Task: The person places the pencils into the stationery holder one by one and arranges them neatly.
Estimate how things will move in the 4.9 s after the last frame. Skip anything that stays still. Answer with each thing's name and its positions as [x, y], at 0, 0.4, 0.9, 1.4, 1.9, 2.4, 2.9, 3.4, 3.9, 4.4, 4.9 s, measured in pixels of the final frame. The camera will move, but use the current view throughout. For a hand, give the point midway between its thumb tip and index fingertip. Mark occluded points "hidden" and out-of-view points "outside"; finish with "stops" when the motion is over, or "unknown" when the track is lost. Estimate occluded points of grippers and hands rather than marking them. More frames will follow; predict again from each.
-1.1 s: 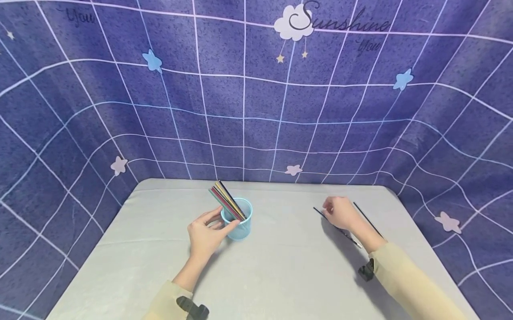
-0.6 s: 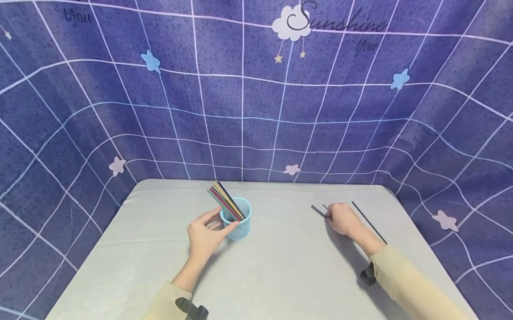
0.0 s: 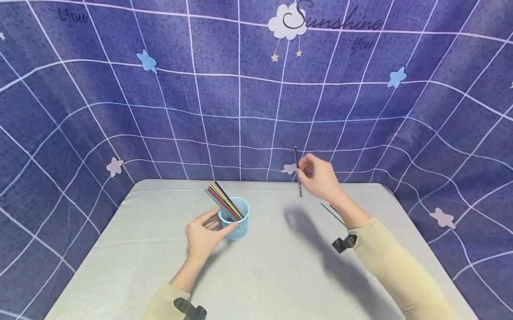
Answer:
black pencil: [298, 172] [272, 163] [238, 185] [235, 204] [229, 204] [221, 209] stops
teal pencil: [341, 221] [341, 221] [341, 221] [341, 221] [341, 221] [341, 221] [341, 221] [341, 221] [341, 221] [340, 221] [308, 172]
right hand: [294, 170] [267, 163] [236, 183] [229, 203] [223, 206] [217, 208] [234, 196] [296, 185] [331, 210] [332, 216] [305, 174]

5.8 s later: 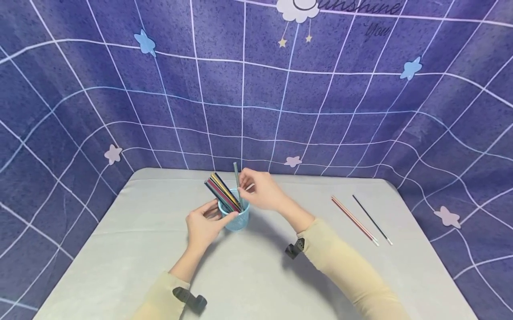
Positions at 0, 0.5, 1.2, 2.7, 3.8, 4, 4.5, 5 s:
teal pencil: [239, 187] [233, 195] [226, 198] stops
red pencil: [355, 222] [355, 222] [355, 222] [355, 222] [355, 223] [353, 218] [341, 197] [315, 169]
right hand: [234, 187] [229, 197] [222, 201] [330, 189] [338, 212] [338, 207] [333, 185] [314, 164]

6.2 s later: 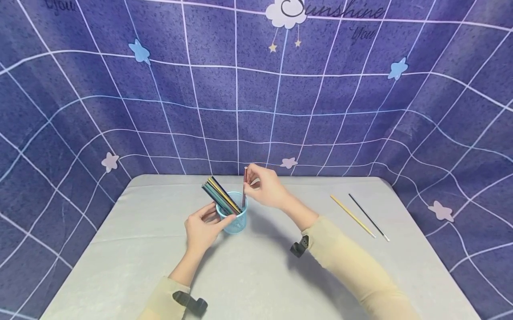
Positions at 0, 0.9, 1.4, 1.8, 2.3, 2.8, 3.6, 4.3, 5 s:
red pencil: [244, 191] [231, 195] stops
yellow pencil: [353, 217] [353, 217] [353, 217] [353, 217] [353, 217] [353, 217] [353, 217] [339, 198] [317, 156]
right hand: [241, 183] [223, 188] [221, 188] [235, 182] [293, 174] [330, 194] [340, 211] [330, 192] [312, 157]

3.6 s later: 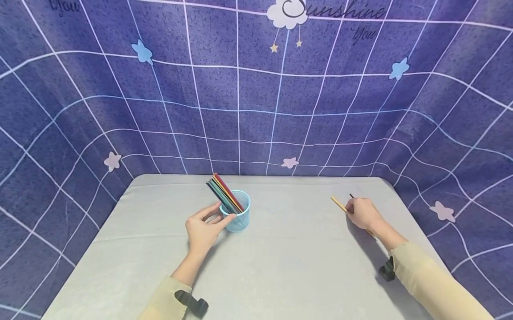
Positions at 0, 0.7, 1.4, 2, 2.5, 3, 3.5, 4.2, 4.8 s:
yellow pencil: [354, 217] [340, 198] [318, 156] [278, 156] [253, 168] [242, 188] [234, 194] [227, 194] [227, 194]
right hand: [342, 211] [331, 192] [313, 157] [273, 155] [248, 168] [236, 186] [230, 194] [233, 190] [291, 173]

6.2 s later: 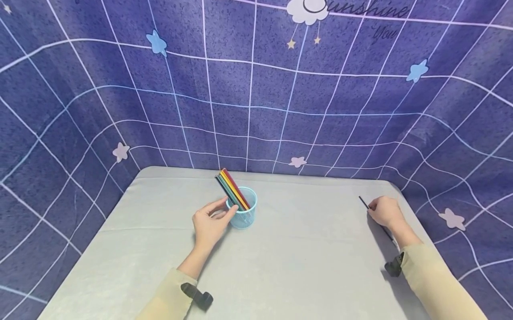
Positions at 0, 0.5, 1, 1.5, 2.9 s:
dark blue pencil: [378, 220] [369, 212] [332, 189] [290, 162] [245, 190]
right hand: [364, 208] [356, 200] [321, 178] [286, 156] [238, 185]

